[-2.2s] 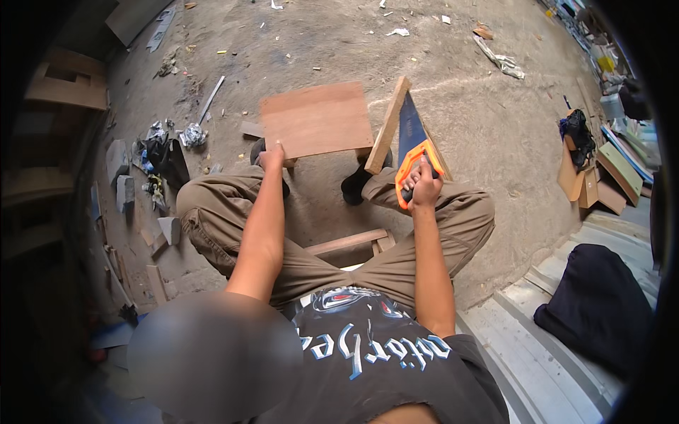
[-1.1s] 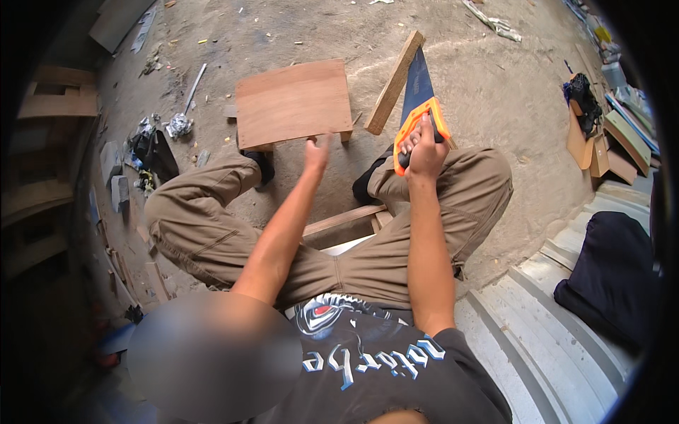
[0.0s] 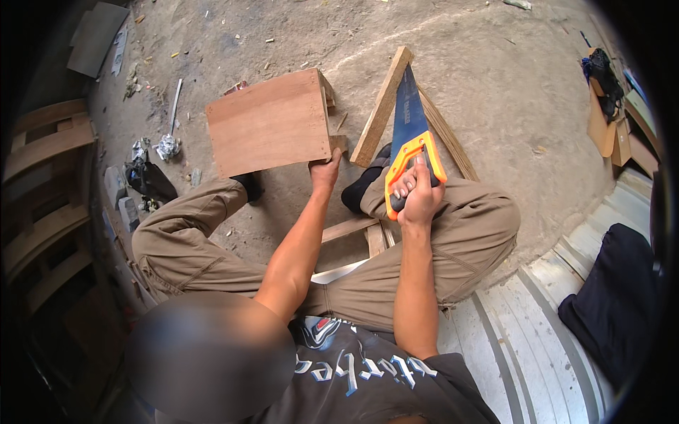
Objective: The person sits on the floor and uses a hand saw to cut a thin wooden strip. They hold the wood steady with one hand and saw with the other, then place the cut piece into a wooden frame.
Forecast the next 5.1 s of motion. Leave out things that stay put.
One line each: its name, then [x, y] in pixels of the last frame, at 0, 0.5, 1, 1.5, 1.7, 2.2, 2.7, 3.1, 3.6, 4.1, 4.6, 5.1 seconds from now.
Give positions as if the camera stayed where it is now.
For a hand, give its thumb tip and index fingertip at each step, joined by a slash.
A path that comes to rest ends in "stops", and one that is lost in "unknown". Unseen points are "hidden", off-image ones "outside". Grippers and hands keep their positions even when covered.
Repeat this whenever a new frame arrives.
hand saw with orange handle: [411, 138] [400, 138] [401, 137] [413, 143] [414, 137] [402, 140] [332, 120] [315, 119] [328, 113] [328, 112] [331, 80] [332, 66]
thick wooden strip: [381, 107] [369, 111] [370, 113] [384, 116] [387, 115] [375, 116] [317, 95] [312, 92] [324, 84] [325, 83] [327, 83] [332, 83]
left hand: [342, 150]/[332, 145] [342, 147]/[330, 141] [336, 167]/[325, 164] [325, 130]/[319, 106] [319, 126]/[316, 103] [319, 127]/[316, 102] [318, 115]/[312, 98] [323, 115]/[311, 94] [325, 103]/[311, 83] [329, 106]/[313, 86] [331, 109]/[316, 87] [334, 105]/[320, 84]
right hand: [421, 157]/[418, 176] [411, 158]/[407, 168] [410, 154]/[407, 174] [418, 158]/[413, 171] [417, 155]/[411, 163] [399, 161]/[398, 173] [326, 144]/[329, 155] [303, 141]/[312, 146] [322, 139]/[327, 147] [334, 134]/[334, 120] [339, 89]/[337, 97] [337, 69]/[335, 87]

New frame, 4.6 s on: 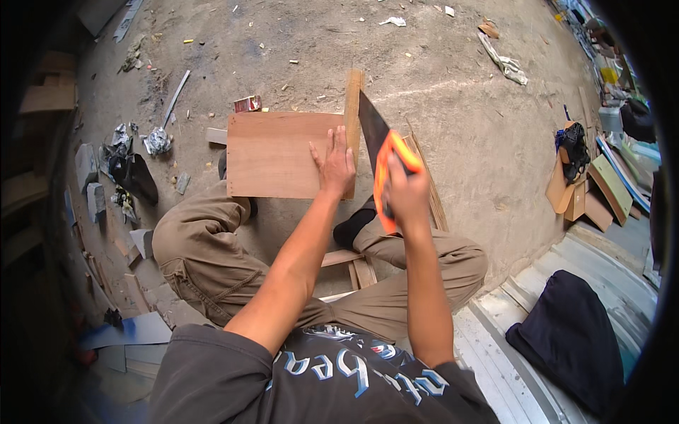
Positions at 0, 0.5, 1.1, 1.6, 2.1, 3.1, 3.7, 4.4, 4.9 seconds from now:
hand saw with orange handle: [384, 146] [383, 131] [383, 133] [377, 128] [377, 146] [379, 180] [381, 173] [378, 146] [388, 148]
thick wooden strip: [352, 129] [357, 131] [357, 130] [355, 129] [353, 129] [353, 130] [353, 129] [355, 131] [376, 131]
right hand: [391, 158]/[384, 161] [388, 136]/[380, 149] [386, 139]/[383, 155] [377, 141]/[371, 146] [383, 162]/[374, 163] [384, 210]/[376, 209] [387, 197]/[380, 183] [378, 162]/[371, 163] [384, 164]/[379, 170]

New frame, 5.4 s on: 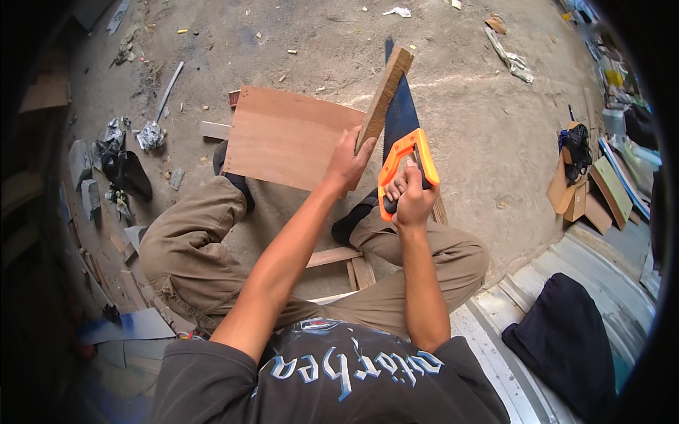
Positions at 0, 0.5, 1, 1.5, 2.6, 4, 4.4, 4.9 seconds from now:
hand saw with orange handle: [403, 132] [466, 124] [379, 165] [425, 199] [415, 194] [383, 173] [362, 163] [398, 202]
thick wooden strip: [379, 109] [321, 170] [333, 181] [345, 215] [358, 138] stops
left hand: [370, 138]/[366, 127] [309, 195]/[322, 204] [338, 219]/[346, 212] [334, 231]/[368, 220] [356, 143]/[342, 141] [350, 138]/[344, 122] [343, 150]/[339, 140] [352, 139]/[346, 116]
right hand: [410, 161]/[409, 178] [442, 136]/[445, 164] [357, 202]/[372, 212] [389, 224]/[395, 236] [386, 220]/[391, 222] [350, 197]/[363, 191] [342, 190]/[351, 185] [382, 229]/[376, 231]

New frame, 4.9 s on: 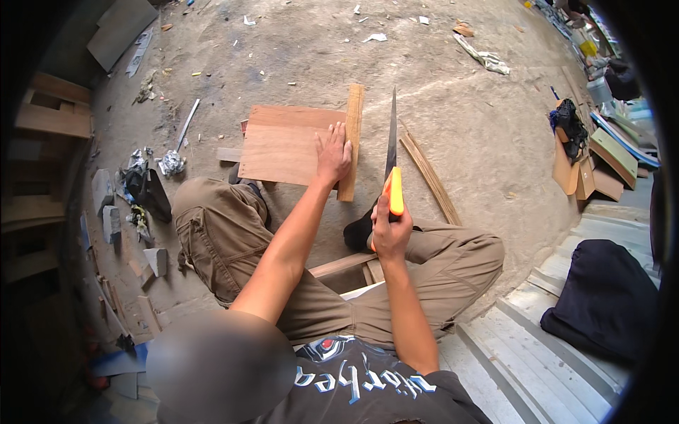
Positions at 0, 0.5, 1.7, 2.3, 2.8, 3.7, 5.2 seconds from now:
hand saw with orange handle: [393, 172] [382, 165] [371, 172] [372, 168] [375, 156] [403, 156] [384, 168]
thick wooden strip: [351, 142] [356, 138] [356, 140] [356, 138] [359, 139] [394, 143] [371, 162]
small wooden stool with plywood top: [294, 145] [294, 145] [294, 145] [294, 145] [294, 145] [323, 143] [310, 186]
left hand: [349, 144]/[341, 125] [353, 139]/[346, 120] [351, 140]/[346, 123] [352, 141]/[346, 123] [355, 142]/[349, 124] [387, 155]/[385, 136] [348, 149]/[342, 139]
right hand: [382, 197]/[380, 206] [378, 197]/[374, 205] [369, 200]/[362, 209] [365, 200]/[364, 211] [369, 182]/[367, 193] [400, 178]/[395, 184] [381, 194]/[381, 204]

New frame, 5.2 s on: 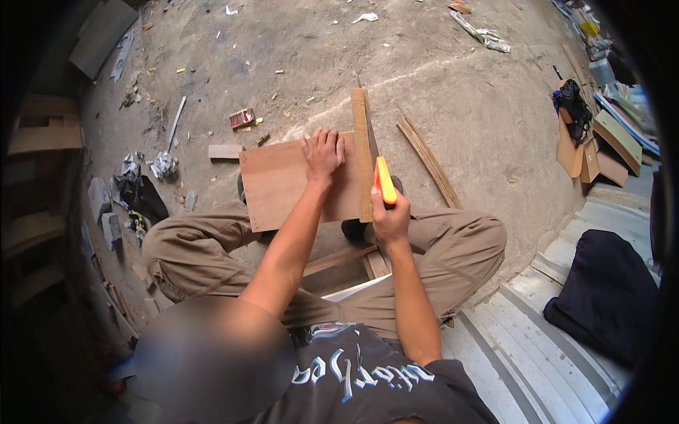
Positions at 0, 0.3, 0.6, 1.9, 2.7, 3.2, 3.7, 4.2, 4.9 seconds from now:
hand saw with orange handle: [378, 161] [377, 157] [374, 161] [363, 160] [375, 200] [385, 209] [371, 170] [386, 169] [377, 168]
left hand: [340, 139]/[334, 128] [358, 149]/[348, 127] [359, 152]/[355, 129] [347, 124]/[343, 133] [347, 108]/[345, 123] [348, 105]/[347, 118] [354, 113]/[353, 127] [361, 122]/[351, 114] [361, 152]/[350, 132]
right hand: [375, 189]/[375, 199] [369, 186]/[371, 195] [370, 189]/[371, 200] [358, 195]/[363, 203] [369, 238]/[374, 249] [382, 246]/[386, 257] [367, 206]/[370, 211] [387, 201]/[387, 210] [371, 200]/[377, 208]

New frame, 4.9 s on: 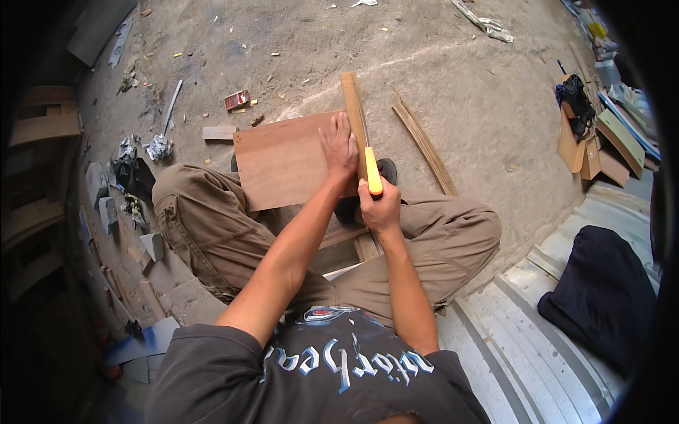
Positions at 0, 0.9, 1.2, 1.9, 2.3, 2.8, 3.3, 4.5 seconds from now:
hand saw with orange handle: [368, 148] [375, 157] [372, 159] [372, 155] [375, 165] [377, 185] [379, 218] [378, 153]
left hand: [355, 134]/[344, 114] [358, 128]/[350, 109] [349, 125]/[335, 107] [351, 122]/[339, 106] [352, 121]/[340, 106] [350, 120]/[337, 105] [349, 125]/[338, 109] [357, 122]/[348, 105]
right hand: [362, 180]/[367, 189] [368, 192]/[372, 202] [373, 194]/[374, 206] [370, 187]/[371, 197] [369, 201]/[372, 211] [376, 221]/[377, 230] [377, 253]/[378, 263] [373, 187]/[374, 199]

